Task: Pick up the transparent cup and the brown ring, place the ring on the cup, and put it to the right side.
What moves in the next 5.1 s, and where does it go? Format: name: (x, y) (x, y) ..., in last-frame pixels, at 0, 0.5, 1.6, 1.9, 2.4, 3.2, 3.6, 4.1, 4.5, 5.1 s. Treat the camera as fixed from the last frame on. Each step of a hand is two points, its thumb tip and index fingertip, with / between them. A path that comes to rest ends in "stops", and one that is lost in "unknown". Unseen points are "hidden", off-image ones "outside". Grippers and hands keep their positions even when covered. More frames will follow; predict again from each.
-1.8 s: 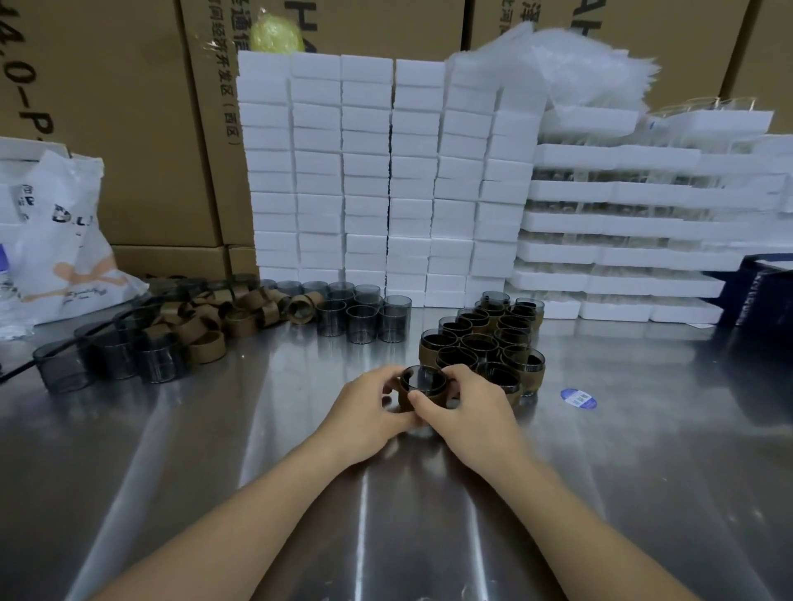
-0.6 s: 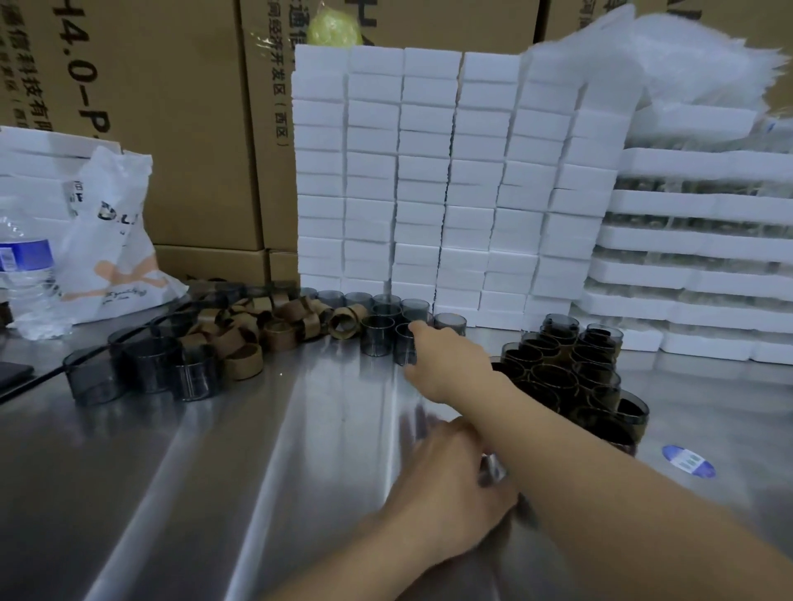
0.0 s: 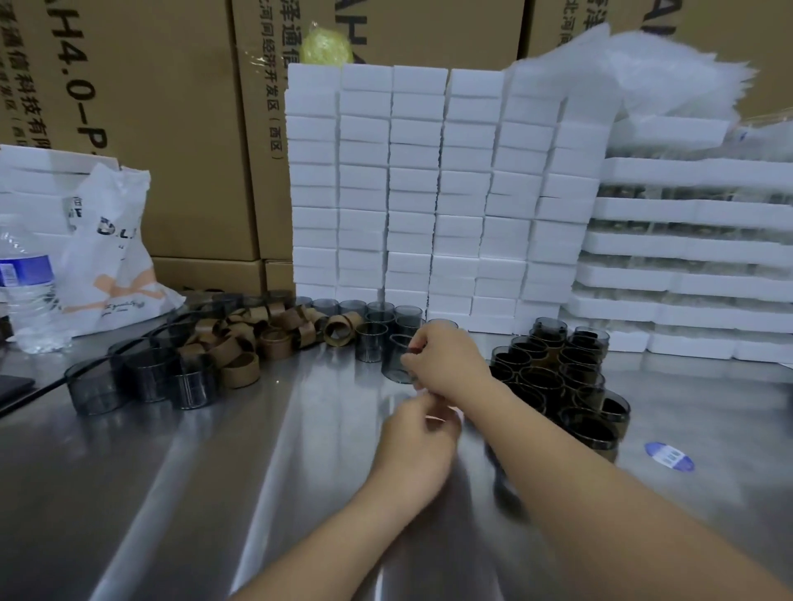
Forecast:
smoky transparent cup: (400, 358) (464, 342) (456, 348) (445, 356) (458, 357) (454, 348) (454, 364) (458, 370) (464, 371) (449, 362)
left hand: (446, 422)/(462, 419) (425, 340)/(442, 343) (468, 378)/(436, 325) (456, 377)/(424, 330) (479, 390)/(446, 321) (475, 377)/(437, 318) (494, 390)/(477, 353) (479, 384)/(462, 322) (473, 394)/(454, 337) (459, 392)/(441, 337)
right hand: (411, 359)/(408, 356) (465, 377)/(462, 367) (456, 390)/(478, 331) (453, 388)/(471, 319) (461, 395)/(435, 334) (453, 387)/(435, 333) (466, 348)/(429, 360) (468, 350)/(435, 359) (487, 343)/(461, 339) (473, 352)/(441, 348)

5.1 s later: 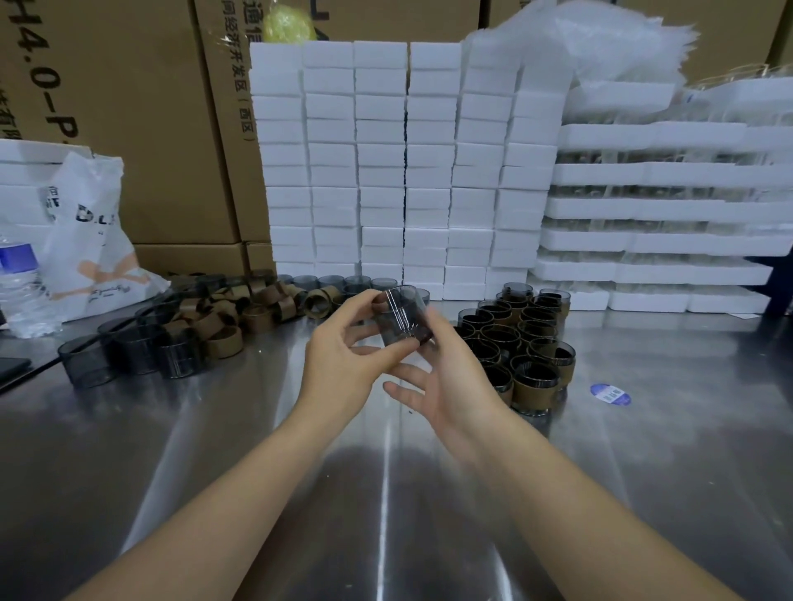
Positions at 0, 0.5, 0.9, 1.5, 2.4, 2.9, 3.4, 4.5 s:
smoky transparent cup: (401, 316) (411, 326) (424, 335) (383, 372) (405, 362) (444, 330) (428, 337) (424, 341)
brown ring: hidden hidden hidden hidden (353, 365) (385, 341) (351, 367) (372, 357)
left hand: (414, 342)/(395, 295) (385, 318)/(412, 330) (404, 320)/(427, 331) (349, 339)/(368, 322) (367, 370)/(363, 344) (381, 325)/(394, 333) (364, 336)/(358, 368) (390, 348)/(380, 355)
right hand: (425, 306)/(399, 307) (401, 325)/(414, 298) (422, 312)/(431, 315) (361, 406)/(390, 362) (368, 377)/(412, 351) (409, 331)/(451, 316) (395, 341)/(434, 317) (421, 306)/(395, 325)

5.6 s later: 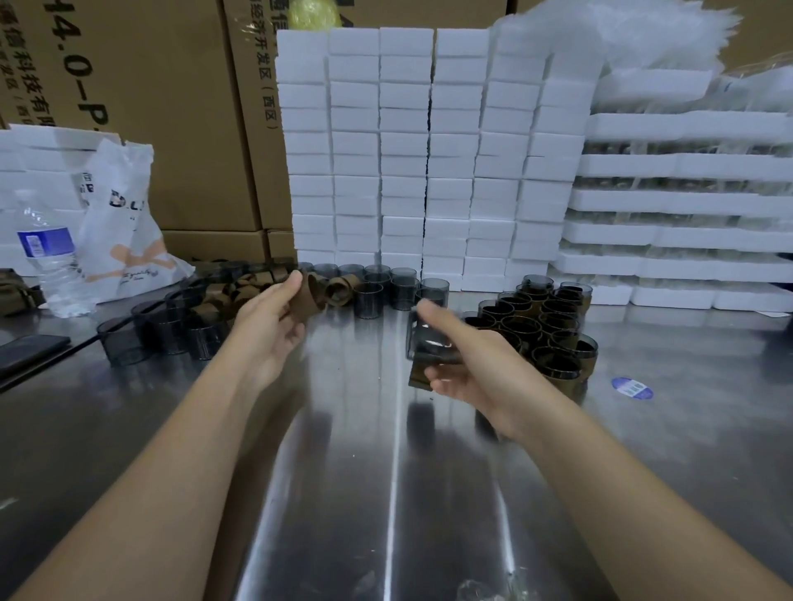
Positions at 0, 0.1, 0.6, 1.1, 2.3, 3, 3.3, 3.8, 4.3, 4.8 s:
smoky transparent cup: (434, 335) (410, 362) (393, 387) (464, 318) (453, 323) (433, 348) (426, 337) (413, 312) (429, 306) (432, 304)
brown ring: (305, 296) (308, 297) (288, 301) (391, 321) (427, 326) (430, 363) (426, 352) (412, 312) (429, 303) (432, 302)
left hand: (303, 276)/(310, 283) (300, 278)/(309, 285) (296, 265)/(289, 293) (406, 331)/(386, 300) (437, 283)/(416, 341) (438, 301)/(459, 331) (429, 283)/(455, 300) (383, 279)/(436, 307) (405, 272)/(469, 311) (409, 268)/(476, 299)
right hand: (414, 305)/(408, 336) (386, 340)/(399, 362) (362, 395)/(386, 371) (433, 323)/(470, 299) (405, 341)/(445, 302) (403, 364)/(422, 294) (401, 351)/(423, 274) (396, 335)/(435, 301) (402, 331)/(449, 301) (412, 327)/(461, 309)

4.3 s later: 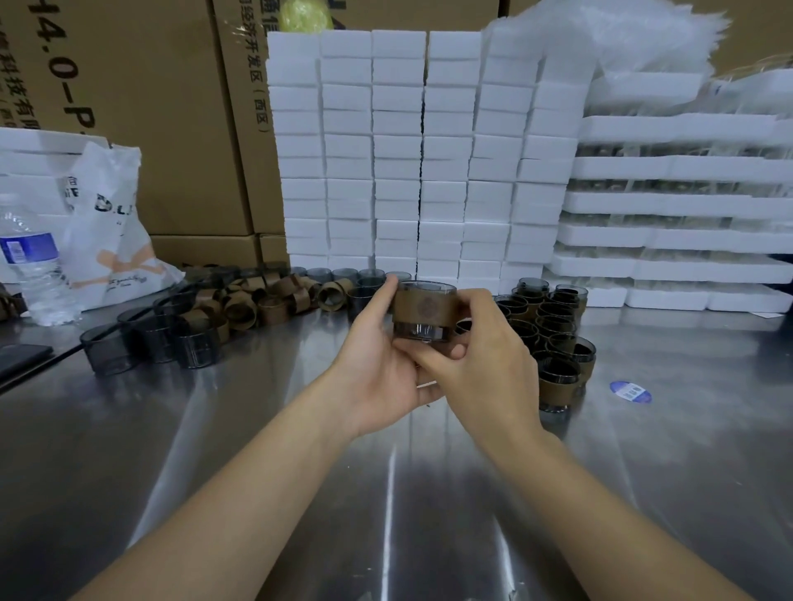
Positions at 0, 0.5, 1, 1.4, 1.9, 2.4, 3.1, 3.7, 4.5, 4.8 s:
smoky transparent cup: (425, 311) (428, 309) (426, 311) (421, 319) (446, 367) (467, 371) (468, 383) stops
brown ring: (425, 307) (428, 306) (426, 308) (423, 325) (449, 367) (457, 375) (467, 385) stops
smoky transparent cup: (430, 300) (430, 300) (430, 300) (430, 300) (430, 300) (430, 300) (404, 290) (415, 263) (461, 289) (469, 291)
left hand: (400, 276)/(466, 316) (404, 272)/(473, 303) (404, 276)/(474, 306) (432, 299)/(428, 315) (452, 379)/(453, 359) (445, 380)/(445, 361) (451, 385)/(445, 375) (408, 290)/(450, 321) (462, 320)/(429, 267) (466, 323)/(430, 260)
right hand: (398, 337)/(446, 305) (408, 333)/(458, 313) (414, 336)/(460, 322) (413, 340)/(435, 334) (440, 349)/(441, 337) (445, 357)/(444, 336) (425, 311)/(430, 310) (446, 311)/(441, 309) (450, 345)/(470, 290) (456, 343)/(472, 290)

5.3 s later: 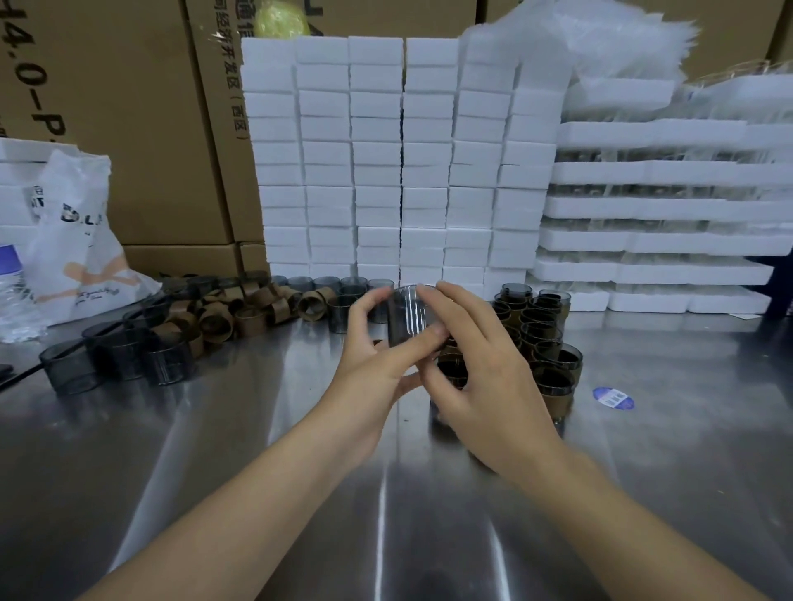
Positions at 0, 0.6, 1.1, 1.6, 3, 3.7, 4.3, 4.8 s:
smoky transparent cup: (414, 317) (425, 322) (425, 317) (439, 307) (465, 321) (465, 320) (479, 317) (503, 321)
brown ring: hidden hidden hidden hidden hidden hidden (299, 354) (381, 353)
left hand: (447, 324)/(405, 288) (453, 355)/(426, 321) (444, 347)/(420, 278) (456, 347)/(425, 271) (350, 335)/(355, 308) (308, 338)/(301, 336) (317, 359)/(312, 346) (394, 341)/(390, 327)
right hand: (429, 358)/(422, 287) (435, 380)/(405, 294) (437, 335)/(411, 296) (452, 304)/(423, 307) (480, 310)/(454, 323) (482, 309)/(458, 322) (483, 311)/(467, 318) (467, 320)/(515, 301)

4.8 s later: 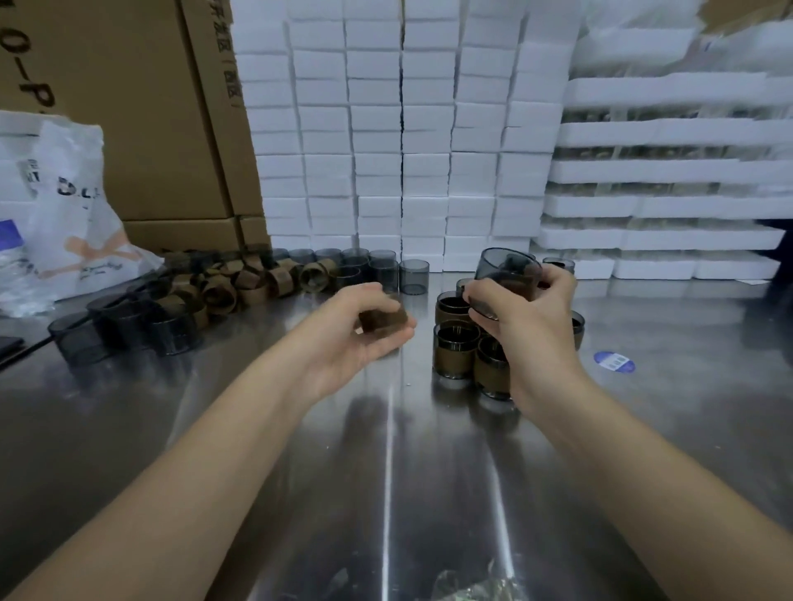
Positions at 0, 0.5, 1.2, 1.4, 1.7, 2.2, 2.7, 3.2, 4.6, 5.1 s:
smoky transparent cup: (504, 283) (463, 292) (466, 302) (468, 302) (465, 298) (463, 306) (458, 322) (458, 317) (436, 267) (408, 350)
brown ring: (383, 320) (428, 326) (433, 314) (437, 321) (433, 312) (437, 317) (454, 339) (464, 331) (437, 270) (406, 352)
left hand: (395, 307)/(391, 294) (441, 353)/(431, 305) (452, 321)/(437, 295) (438, 301)/(435, 295) (428, 275)/(409, 337) (420, 266)/(438, 305) (425, 279)/(455, 303) (430, 269)/(465, 283) (414, 264)/(438, 256) (427, 361)/(403, 327)
right hand: (469, 284)/(517, 264) (434, 296)/(471, 272) (425, 336)/(464, 272) (413, 330)/(462, 272) (406, 321)/(456, 267) (412, 319)/(453, 269) (423, 333)/(451, 261) (437, 328)/(453, 243) (438, 299)/(463, 246) (463, 315)/(462, 293)

